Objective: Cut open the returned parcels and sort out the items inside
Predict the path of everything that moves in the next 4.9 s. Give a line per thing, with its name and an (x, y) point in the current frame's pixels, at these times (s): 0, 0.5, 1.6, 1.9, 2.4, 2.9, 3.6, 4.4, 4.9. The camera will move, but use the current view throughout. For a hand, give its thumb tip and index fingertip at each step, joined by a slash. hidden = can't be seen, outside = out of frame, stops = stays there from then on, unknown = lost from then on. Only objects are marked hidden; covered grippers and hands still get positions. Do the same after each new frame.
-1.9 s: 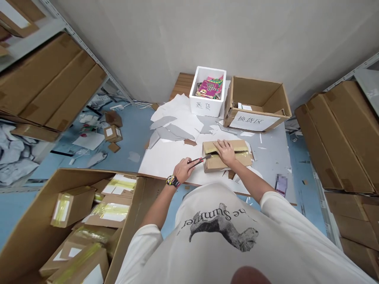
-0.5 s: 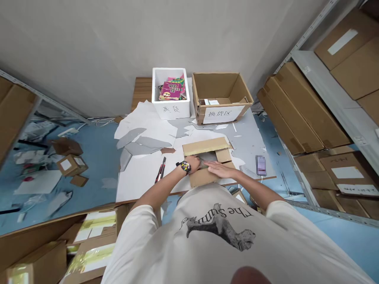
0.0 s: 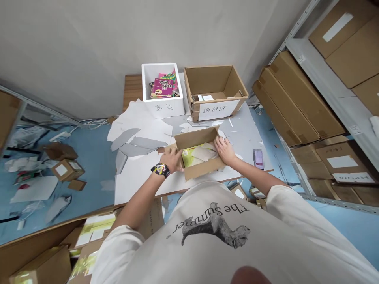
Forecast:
cardboard shipping box: (199, 154) (203, 153) (204, 145) (200, 145) (204, 157) stops
yellow-green children's book: (195, 156) (195, 156) (203, 147) (200, 141) (203, 116) (198, 136) (199, 137) (197, 134) (190, 139)
white packing sheet: (205, 152) (205, 152) (201, 153) (201, 145) (199, 160) stops
left hand: (183, 169)/(182, 154) (199, 171)/(191, 151) (197, 169)/(196, 145) (197, 169)/(192, 144) (165, 134)/(184, 137) (175, 136)/(179, 134) (173, 154)/(171, 147) (173, 163)/(178, 157) (167, 158)/(172, 154)
right hand: (214, 150)/(208, 142) (215, 143)/(211, 129) (205, 147)/(207, 145) (212, 138)/(208, 138) (223, 120)/(220, 120) (221, 130)/(221, 133) (227, 118)/(226, 116) (226, 120)/(229, 122) (205, 119)/(209, 116)

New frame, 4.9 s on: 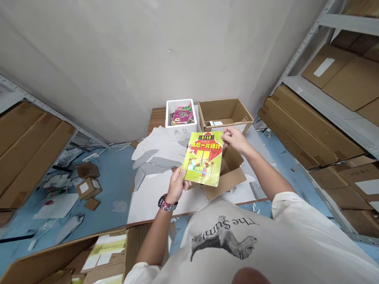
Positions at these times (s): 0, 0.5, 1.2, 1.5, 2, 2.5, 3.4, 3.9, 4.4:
cardboard shipping box: (226, 170) (226, 170) (214, 163) (233, 169) outside outside hidden hidden hidden
yellow-green children's book: (203, 159) (181, 112) stops
white packing sheet: (215, 167) (215, 167) (210, 169) (224, 172) (345, 232) outside hidden hidden hidden
left hand: (186, 170)/(188, 168) (179, 124)/(173, 121) (200, 181)/(196, 173) (204, 177)/(206, 174) (281, 197)/(282, 196) outside (170, 203)/(171, 198) outside outside
right hand: (218, 138)/(221, 136) (217, 128)/(212, 124) (233, 158)/(237, 150) (257, 168)/(259, 164) outside outside (213, 178)/(211, 173) (134, 241)/(130, 243) outside

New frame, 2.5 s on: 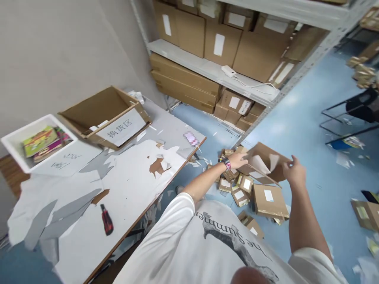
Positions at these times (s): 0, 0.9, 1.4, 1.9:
left hand: (246, 161)/(247, 156) (89, 242)/(95, 235) outside outside
right hand: (283, 162)/(291, 154) (120, 183)/(122, 179) outside outside

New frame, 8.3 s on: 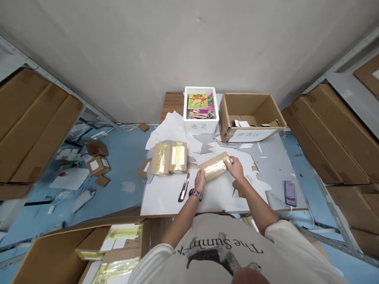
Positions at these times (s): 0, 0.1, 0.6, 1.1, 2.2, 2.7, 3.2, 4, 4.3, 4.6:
red and black utility knife: (184, 189) (184, 189) (184, 189) (184, 189) (184, 189) (184, 189) (184, 189) (215, 179) (239, 179) (231, 182)
small yellow-taped parcel with side label: (215, 166) (220, 169) (238, 180) (226, 184) (229, 181) (230, 181) (228, 185) (228, 184) (225, 184) (224, 180)
right hand: (224, 160)/(227, 158) (234, 163)/(234, 163) (250, 179)/(243, 178) (236, 190)/(231, 181) (248, 183)/(241, 177) (251, 183)/(243, 179) (240, 180)/(238, 177) (232, 181)/(232, 172) (234, 174)/(233, 171) (235, 185)/(229, 180)

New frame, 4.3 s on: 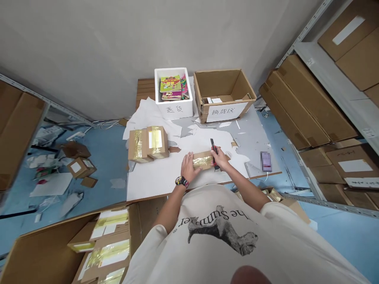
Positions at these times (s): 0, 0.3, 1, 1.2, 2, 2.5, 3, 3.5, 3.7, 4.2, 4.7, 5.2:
red and black utility knife: (214, 155) (207, 157) (208, 157) (223, 152) (249, 151) (229, 156) (227, 157) (225, 155) (226, 156) (226, 153) (225, 154) (247, 142)
small yellow-taped parcel with side label: (203, 161) (203, 158) (202, 159) (206, 157) (204, 158) (206, 155) (206, 156) (207, 155) (207, 156) (207, 156) (207, 154) (207, 157)
left hand: (201, 167)/(194, 152) (199, 166)/(192, 149) (199, 168)/(195, 151) (199, 168)/(194, 151) (197, 168)/(192, 151) (208, 153)/(208, 145) (208, 151)/(208, 147) (209, 152)/(209, 146) (209, 152)/(209, 147) (209, 151)/(210, 147) (209, 151)/(210, 147) (210, 153)/(212, 150)
right hand: (210, 150)/(210, 148) (210, 160)/(206, 157) (211, 159)/(209, 158) (225, 155)/(222, 154) (252, 152)/(246, 150) (234, 161)/(228, 154) (231, 161)/(224, 155) (228, 159)/(221, 152) (229, 160)/(222, 154) (232, 157)/(224, 151) (229, 159)/(223, 151) (249, 147)/(248, 140)

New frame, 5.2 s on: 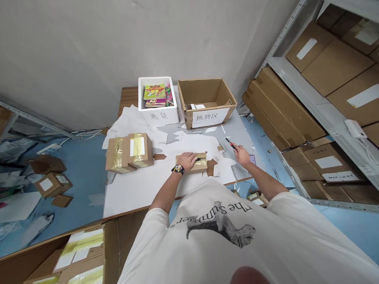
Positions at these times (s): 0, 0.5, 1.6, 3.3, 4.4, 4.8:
red and black utility knife: (232, 145) (207, 156) (216, 162) (210, 156) (169, 168) (170, 171)
left hand: (196, 158)/(199, 155) (199, 172)/(201, 164) (202, 171)/(202, 164) (198, 162)/(195, 156) (169, 171)/(172, 168) (169, 171)/(172, 168)
right hand: (235, 150)/(233, 143) (205, 160)/(205, 152) (211, 165)/(215, 167) (206, 168)/(202, 163) (191, 172)/(191, 169) (192, 173)/(190, 170)

